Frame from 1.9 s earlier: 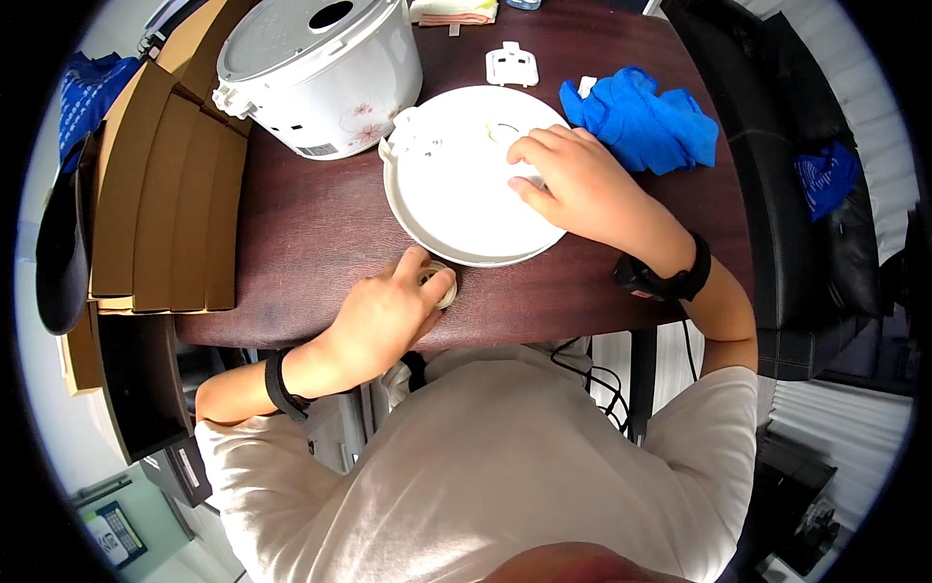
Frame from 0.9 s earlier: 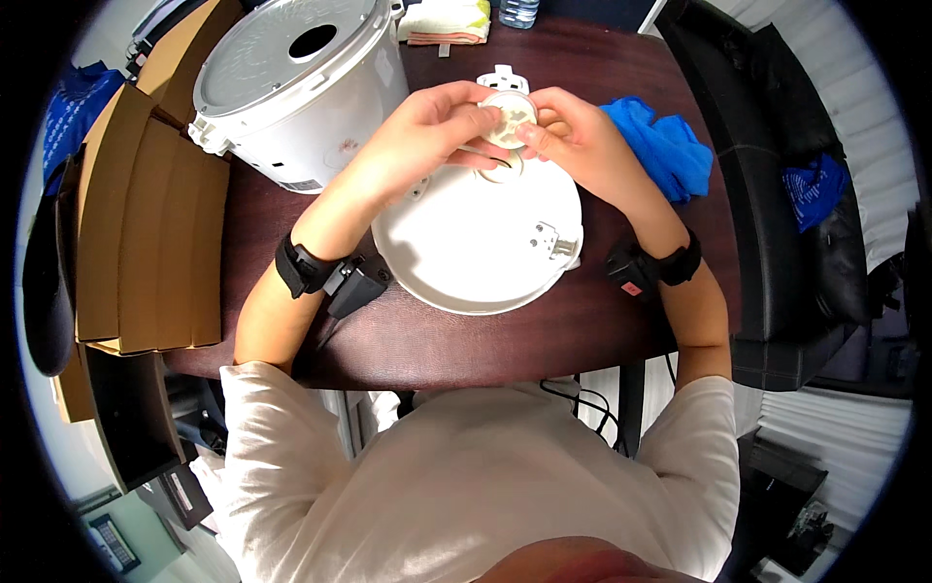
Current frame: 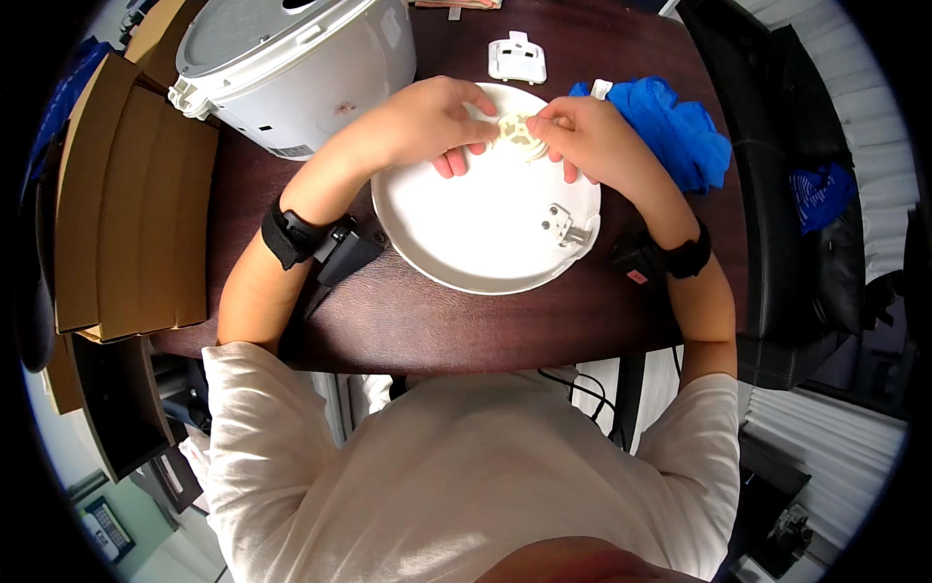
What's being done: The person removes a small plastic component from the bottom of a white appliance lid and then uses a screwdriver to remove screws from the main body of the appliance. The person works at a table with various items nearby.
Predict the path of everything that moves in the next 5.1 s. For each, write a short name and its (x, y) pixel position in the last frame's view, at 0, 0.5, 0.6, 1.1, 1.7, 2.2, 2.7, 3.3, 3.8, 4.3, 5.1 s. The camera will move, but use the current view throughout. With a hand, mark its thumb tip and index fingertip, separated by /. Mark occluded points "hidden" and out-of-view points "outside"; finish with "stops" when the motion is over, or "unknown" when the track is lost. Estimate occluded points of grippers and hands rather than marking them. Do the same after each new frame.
small cream plastic valve: (517, 134) (521, 133) (526, 132) (526, 138) (526, 151) (528, 162) (530, 183) (535, 180) (537, 185) (534, 189) (533, 194)
round white appliance lid: (485, 189) (485, 189) (485, 189) (477, 194) (471, 209) (467, 220) (468, 233) (468, 233) (471, 236) (469, 238) (465, 241)
left hand: (495, 133)/(492, 121) (455, 123)/(462, 116) (437, 121)/(443, 109) (401, 177)/(398, 118) (408, 205)/(404, 156) (406, 204)/(413, 161) (409, 212)/(416, 166) (412, 213)/(416, 164) (412, 214)/(419, 168) (413, 215)/(420, 169) (409, 217)/(422, 180)
right hand: (525, 124)/(535, 132) (520, 131)/(532, 126) (516, 136)/(531, 129) (526, 148)/(531, 131) (542, 165)/(523, 135) (543, 173)/(514, 146) (555, 192)/(514, 167) (544, 194)/(531, 164) (560, 193)/(521, 173) (562, 198)/(520, 185) (565, 201)/(527, 188)

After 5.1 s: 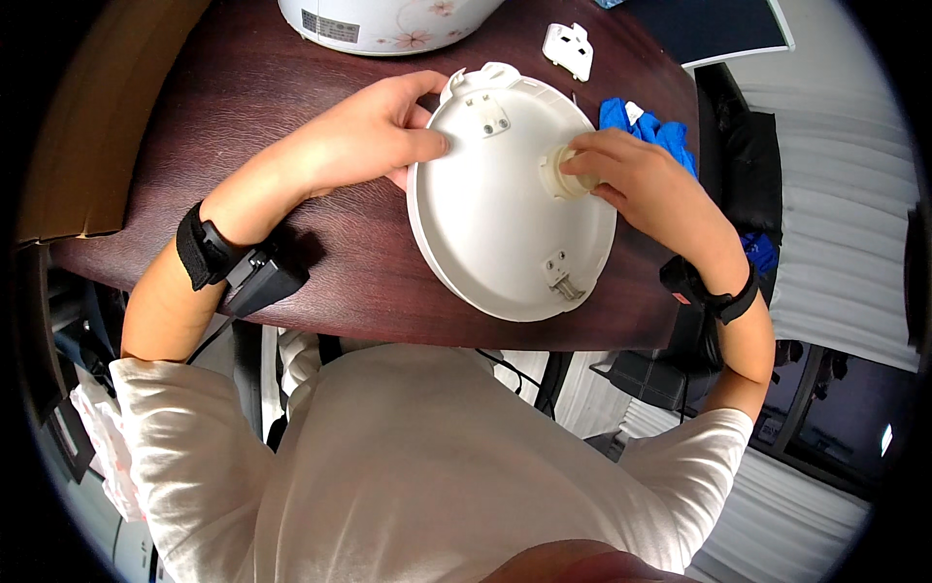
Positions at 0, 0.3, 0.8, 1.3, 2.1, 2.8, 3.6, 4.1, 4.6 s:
small cream plastic valve: (568, 172) (570, 173) (569, 174) (569, 174) (576, 174) (583, 165) (575, 160) (582, 157) (582, 175)
left hand: (451, 148)/(464, 113) (453, 149)/(466, 104) (455, 148)/(468, 101) (456, 146)/(467, 101) (457, 147)/(467, 109) (463, 132)/(469, 86) (451, 135)/(465, 79) (457, 143)/(475, 83) (443, 144)/(477, 79)
right hand: (596, 190)/(571, 165) (596, 194)/(573, 162) (587, 194)/(567, 157) (581, 191)/(570, 155) (581, 194)/(575, 147) (589, 189)/(582, 140) (575, 173)/(602, 161) (575, 169)/(609, 158) (593, 141)/(636, 166)

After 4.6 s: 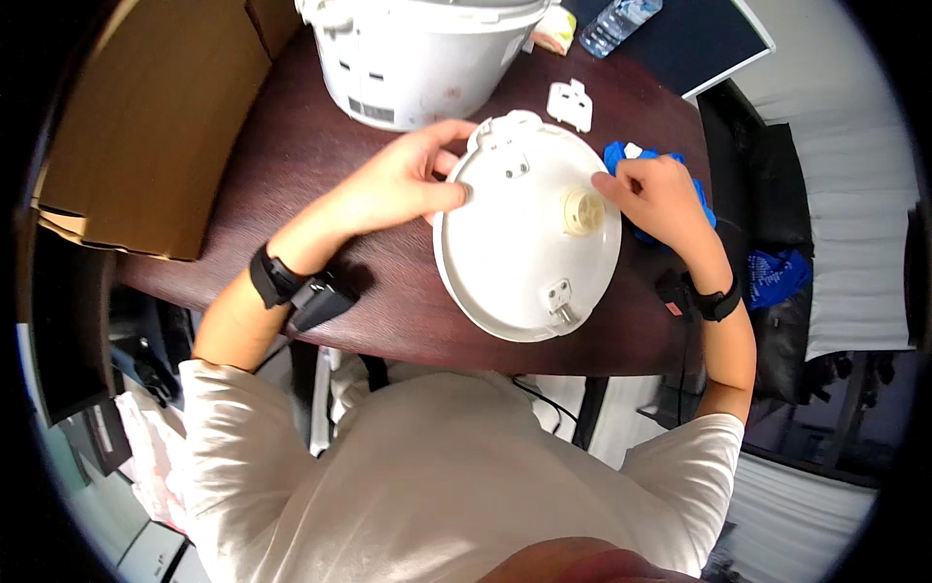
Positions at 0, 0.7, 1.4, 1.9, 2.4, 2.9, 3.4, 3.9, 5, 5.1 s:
small cream plastic valve: (582, 211) (628, 81) (586, 152) (520, 177) (411, 178) (384, 131) stops
round white appliance lid: (527, 229) (608, 148) (567, 221) (499, 243) (382, 235) (328, 222) stops
white rice cooker body: (419, 52) (419, 52) (419, 52) (419, 52) (419, 52) (419, 52) (436, 26) (503, 31) (595, 126) (595, 122)
gray-handled screwdriver: hidden (622, 239) (622, 239) (622, 239) (622, 239) (622, 239) (609, 233) (707, 225) (739, 267) (735, 264)
left hand: (467, 196)/(489, 142) (423, 38)/outside (403, 158)/(476, 117) (385, 196)/(395, 169) (280, 196)/(294, 181) (202, 140)/(204, 101) outside outside (584, 169)/(650, 95) (586, 163)/(649, 90)
right hand: (590, 182)/(632, 198) (652, 168)/(611, 170) (606, 210)/(575, 218) (574, 228)/(546, 239) (582, 228)/(563, 230) (590, 220)/(592, 216) (574, 245)/(591, 237) (653, 219)/(639, 214) (674, 223)/(650, 236) (667, 221)/(648, 236)

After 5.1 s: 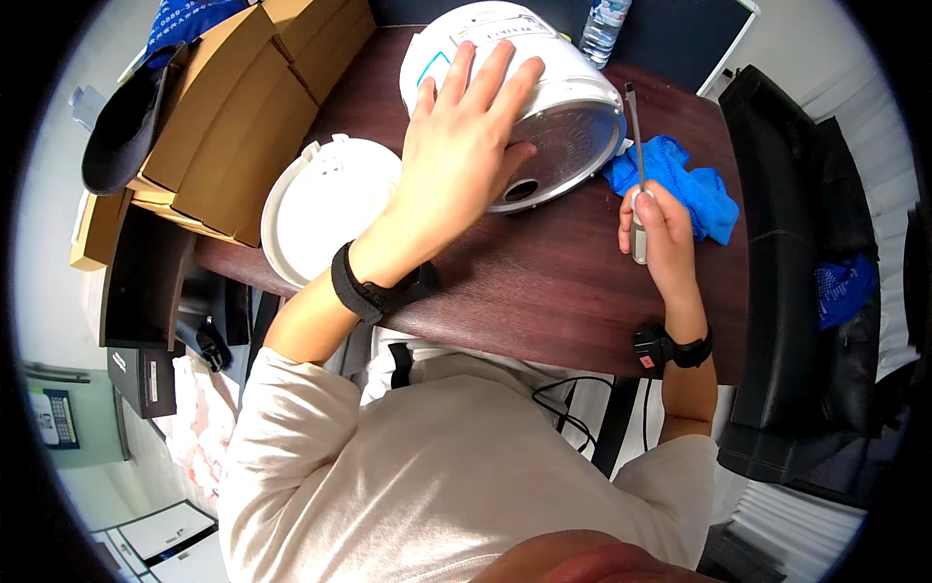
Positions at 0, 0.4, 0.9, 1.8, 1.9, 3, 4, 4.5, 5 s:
white rice cooker body: (513, 106) (487, 99) (492, 86) stops
gray-handled screwdriver: (641, 187) (575, 167) (549, 156) (528, 129) (530, 127) (501, 110) (465, 125) (498, 116) (494, 109)
left hand: (522, 145)/(539, 63) (506, 139)/(491, 70) (512, 124)/(521, 52) (509, 123)/(550, 58) (509, 124)/(551, 58) (501, 115)/(545, 63) stops
right hand: (634, 192)/(624, 213) (604, 190)/(609, 193) (596, 203)/(605, 217) (602, 194)/(599, 179) (603, 192)/(600, 177) (573, 176)/(580, 179) (563, 179)/(547, 220) (574, 178)/(582, 183) (573, 173)/(583, 178)

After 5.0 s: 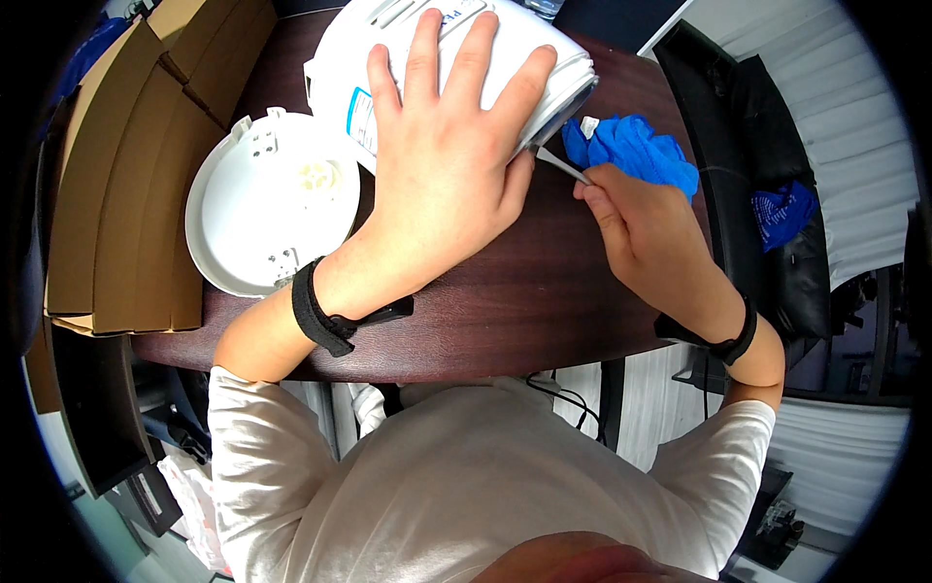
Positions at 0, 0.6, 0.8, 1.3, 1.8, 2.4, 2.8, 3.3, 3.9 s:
gray-handled screwdriver: (587, 182) (586, 182) (584, 185) (588, 197) (587, 181) (589, 187) (584, 180) (590, 216) (582, 185)
right hand: (583, 193)/(590, 195) (583, 194)/(590, 198) (581, 197)/(582, 198) (584, 207)/(578, 231) (585, 193)/(590, 193) (585, 201)/(579, 216) (581, 191)/(591, 198) (573, 202)/(571, 237) (577, 195)/(574, 205)

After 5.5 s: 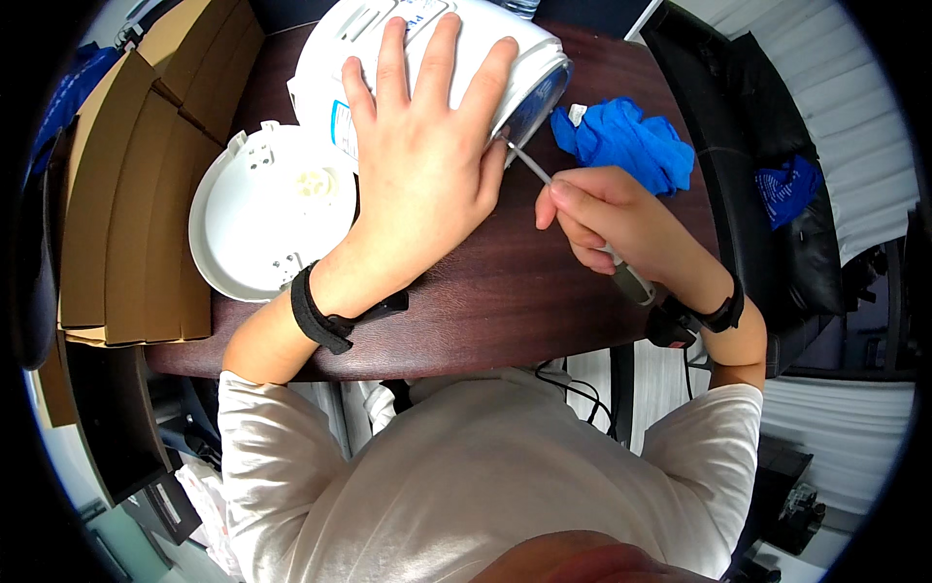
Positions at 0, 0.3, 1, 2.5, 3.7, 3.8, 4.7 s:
gray-handled screwdriver: (571, 204) (564, 174) (580, 143) (562, 164) stops
right hand: (551, 184)/(543, 228) (554, 181)/(551, 197) (571, 156)/(574, 135) (495, 153)/(512, 138) stops

